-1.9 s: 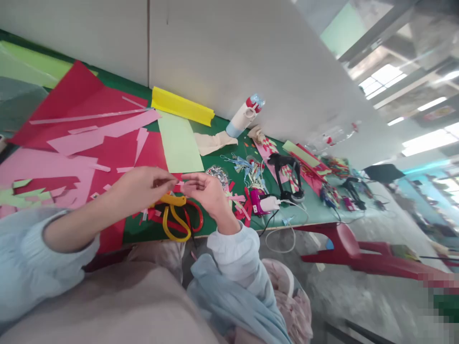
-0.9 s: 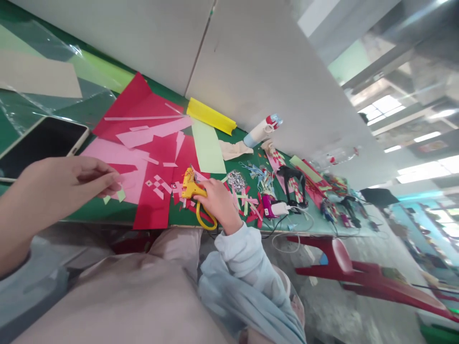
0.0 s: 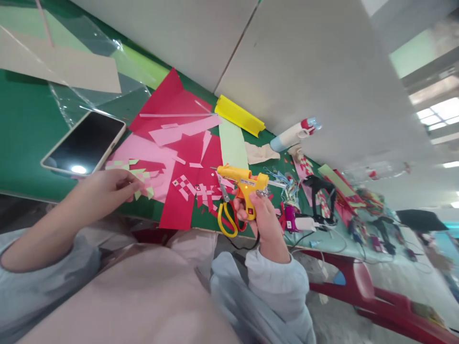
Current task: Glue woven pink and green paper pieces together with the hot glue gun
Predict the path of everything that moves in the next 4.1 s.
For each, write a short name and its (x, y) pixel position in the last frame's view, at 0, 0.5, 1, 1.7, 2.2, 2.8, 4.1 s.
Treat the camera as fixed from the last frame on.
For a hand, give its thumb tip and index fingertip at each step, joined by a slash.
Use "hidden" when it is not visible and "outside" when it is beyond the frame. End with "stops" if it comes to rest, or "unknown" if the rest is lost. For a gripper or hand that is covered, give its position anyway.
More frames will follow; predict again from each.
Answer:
yellow hot glue gun: (244, 181) (205, 205) (191, 208) stops
small pink paper strip: (164, 193) (168, 199) stops
left hand: (143, 185)/(135, 193) (152, 193)/(149, 193) (154, 220)/(161, 208) (146, 229)/(163, 209) stops
right hand: (248, 190)/(237, 198) (208, 211)/(202, 222) (193, 219)/(193, 227) (192, 219)/(193, 229) (192, 220)/(194, 230) (191, 219)/(195, 232) (194, 217)/(199, 232)

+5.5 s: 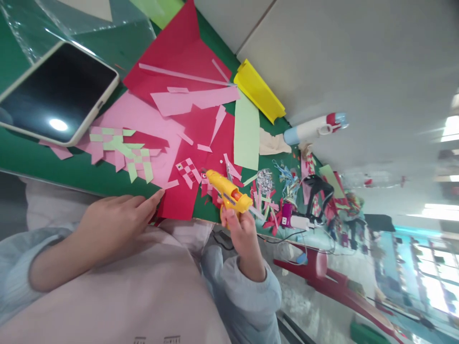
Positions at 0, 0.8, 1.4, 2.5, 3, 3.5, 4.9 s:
small pink paper strip: (171, 184) (170, 184) (171, 195) (152, 196) (164, 167) (167, 168) (155, 172)
left hand: (150, 216)/(157, 193) (146, 210)/(158, 193) (140, 211)/(159, 202) (133, 196)/(136, 198) (111, 172)/(121, 161) (118, 173)/(127, 161) (128, 179)/(146, 173)
right hand: (226, 207)/(219, 207) (229, 199)/(233, 188) (184, 202)/(179, 199) (165, 197)/(162, 201) (159, 164)/(160, 170) (173, 167)/(177, 177) (157, 170)/(161, 181)

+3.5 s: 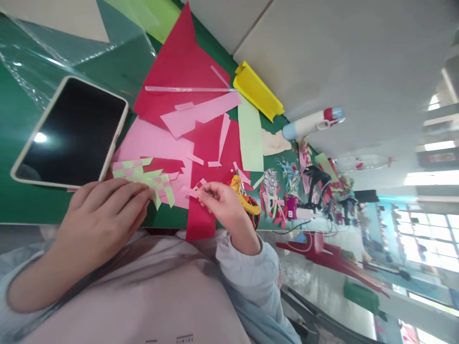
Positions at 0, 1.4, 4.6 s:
small pink paper strip: (191, 192) (176, 195) hidden
green and pink woven paper fish: (144, 178) (143, 175) (159, 200)
red and pink woven paper fish: (201, 185) hidden (186, 196)
left hand: (145, 205)/(153, 193) (154, 207)/(167, 197) (169, 198)/(168, 197)
right hand: (197, 191)/(200, 199) (178, 193)/(184, 203) (193, 207)/(193, 202)

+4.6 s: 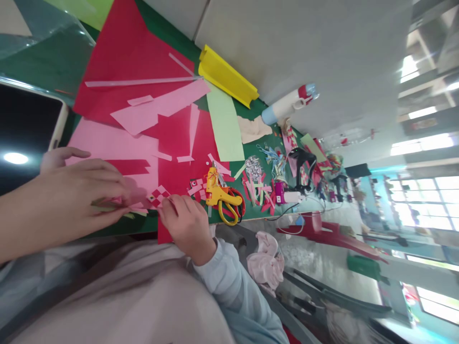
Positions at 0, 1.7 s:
green and pink woven paper fish: (123, 205) (135, 211)
left hand: (129, 202)/(132, 201) (83, 243)/(122, 215)
right hand: (163, 208)/(164, 202) (171, 202)/(169, 210)

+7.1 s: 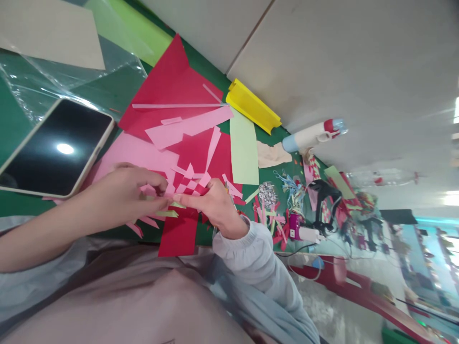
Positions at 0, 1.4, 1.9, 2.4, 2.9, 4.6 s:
green and pink woven paper fish: (164, 206) (166, 202) (168, 169) stops
red and pink woven paper fish: (189, 182) (193, 183) (176, 203) (172, 219) (170, 215) (175, 213)
left hand: (169, 197)/(155, 201) (173, 191)/(158, 192) (142, 181)/(155, 160) (135, 211)/(145, 204) (143, 211)/(154, 205) (152, 209)/(165, 206)
right hand: (168, 200)/(178, 198) (174, 194)/(181, 197) (186, 195)/(178, 195) (183, 221)/(178, 214) (182, 215)/(173, 209) (188, 214)/(181, 208)

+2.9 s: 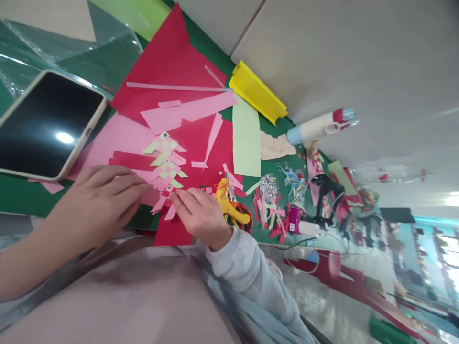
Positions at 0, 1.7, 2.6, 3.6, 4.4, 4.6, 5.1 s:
yellow hot glue gun: (226, 202) (226, 202) (222, 197) (208, 204) (192, 214) stops
red and pink woven paper fish: (166, 203) (172, 201) hidden (163, 213) (160, 214) stops
left hand: (137, 197)/(150, 192) (147, 195)/(161, 194) unknown
right hand: (179, 204)/(170, 197) (185, 202)/(178, 196) (219, 204)/(220, 196) (224, 219)/(216, 206) (203, 223)/(196, 212) (204, 223)/(197, 213) (204, 223)/(199, 217)

